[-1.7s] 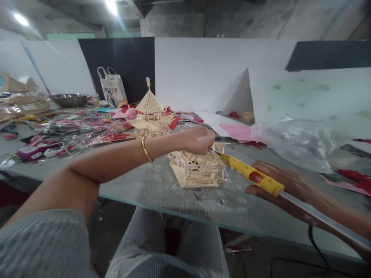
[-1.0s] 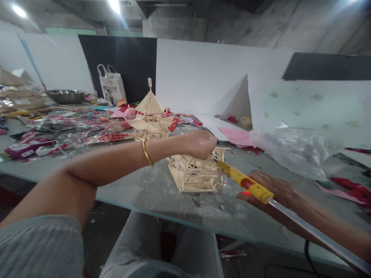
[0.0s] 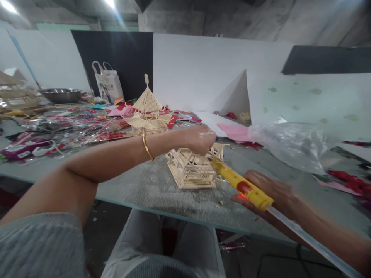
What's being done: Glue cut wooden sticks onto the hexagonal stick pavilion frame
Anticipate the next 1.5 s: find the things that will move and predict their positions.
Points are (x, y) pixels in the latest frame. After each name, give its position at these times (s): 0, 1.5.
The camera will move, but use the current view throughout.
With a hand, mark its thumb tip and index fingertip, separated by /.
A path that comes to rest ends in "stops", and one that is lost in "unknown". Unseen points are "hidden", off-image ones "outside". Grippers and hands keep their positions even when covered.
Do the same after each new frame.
yellow hot glue gun: (245, 187) (210, 183)
right hand: (239, 193)/(242, 193) (222, 187)/(215, 181)

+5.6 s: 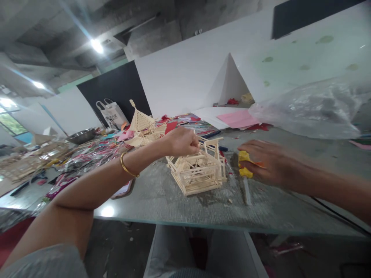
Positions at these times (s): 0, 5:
yellow hot glue gun: (247, 164) (258, 170)
left hand: (193, 150)/(193, 156) (128, 148)/(131, 143)
right hand: (240, 160)/(238, 155) (201, 124)/(200, 122)

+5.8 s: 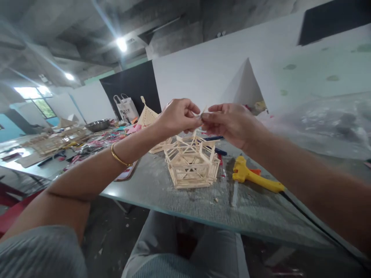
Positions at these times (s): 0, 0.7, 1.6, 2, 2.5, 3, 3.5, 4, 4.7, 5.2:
long thin wooden stick: (201, 114) (207, 143) (204, 144) (203, 145) (201, 145) (200, 145) (207, 138) (210, 136) (204, 142) (203, 145)
left hand: (200, 122)/(200, 118) (196, 148)/(197, 150) (193, 151)/(194, 154) (190, 151)/(192, 154) (189, 151)/(189, 154) (188, 152)/(188, 154) (191, 152)/(189, 154) (190, 153)/(190, 156) (191, 145)/(189, 150) (190, 150)/(191, 153)
right hand: (203, 115)/(212, 111) (216, 147)/(217, 151) (213, 148)/(213, 153) (211, 148)/(211, 153) (209, 148)/(212, 154) (209, 148)/(212, 154) (222, 131)/(224, 137) (235, 131)/(235, 136) (212, 142)/(215, 148) (210, 146)/(212, 151)

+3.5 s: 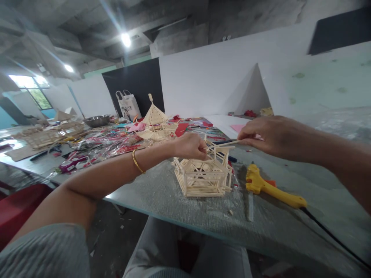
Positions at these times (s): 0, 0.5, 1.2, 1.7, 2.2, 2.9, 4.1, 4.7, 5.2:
long thin wooden stick: (225, 144) (228, 142) (223, 148) (220, 151) (219, 152) (226, 156) (221, 153) stops
left hand: (206, 158)/(203, 160) (205, 160)/(203, 162) (209, 151)/(204, 156) (205, 156)/(206, 159) (204, 158)/(205, 161) (203, 157)/(205, 161) (203, 158)/(209, 161) stops
right hand: (243, 138)/(243, 144) (257, 139)/(255, 143) (232, 149)/(233, 155) (228, 153)/(228, 158) (227, 155)/(228, 160) (255, 142)/(251, 142) (230, 156)/(224, 156) (230, 157)/(227, 160) (230, 155)/(228, 159)

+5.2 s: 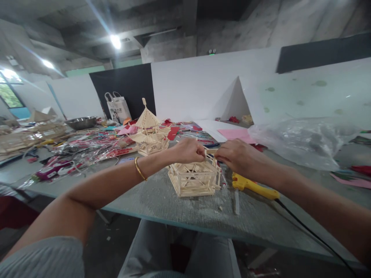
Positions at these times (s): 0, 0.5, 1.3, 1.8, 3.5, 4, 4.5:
dark blue cutting pliers: (212, 146) (212, 146) (212, 146) (198, 124) hidden (231, 144) (208, 114)
long thin wooden stick: (210, 155) (205, 125) (181, 124) (184, 120) (174, 121) (190, 119) (214, 117)
left hand: (202, 159)/(203, 162) (199, 132)/(198, 134) (182, 124)/(182, 126) (187, 119)/(185, 122) (170, 124)/(170, 128) (186, 126)/(184, 128) (210, 124)/(210, 125)
right hand: (219, 156)/(217, 160) (260, 172)/(259, 170) (207, 154)/(205, 148) (214, 148)/(218, 147) unknown

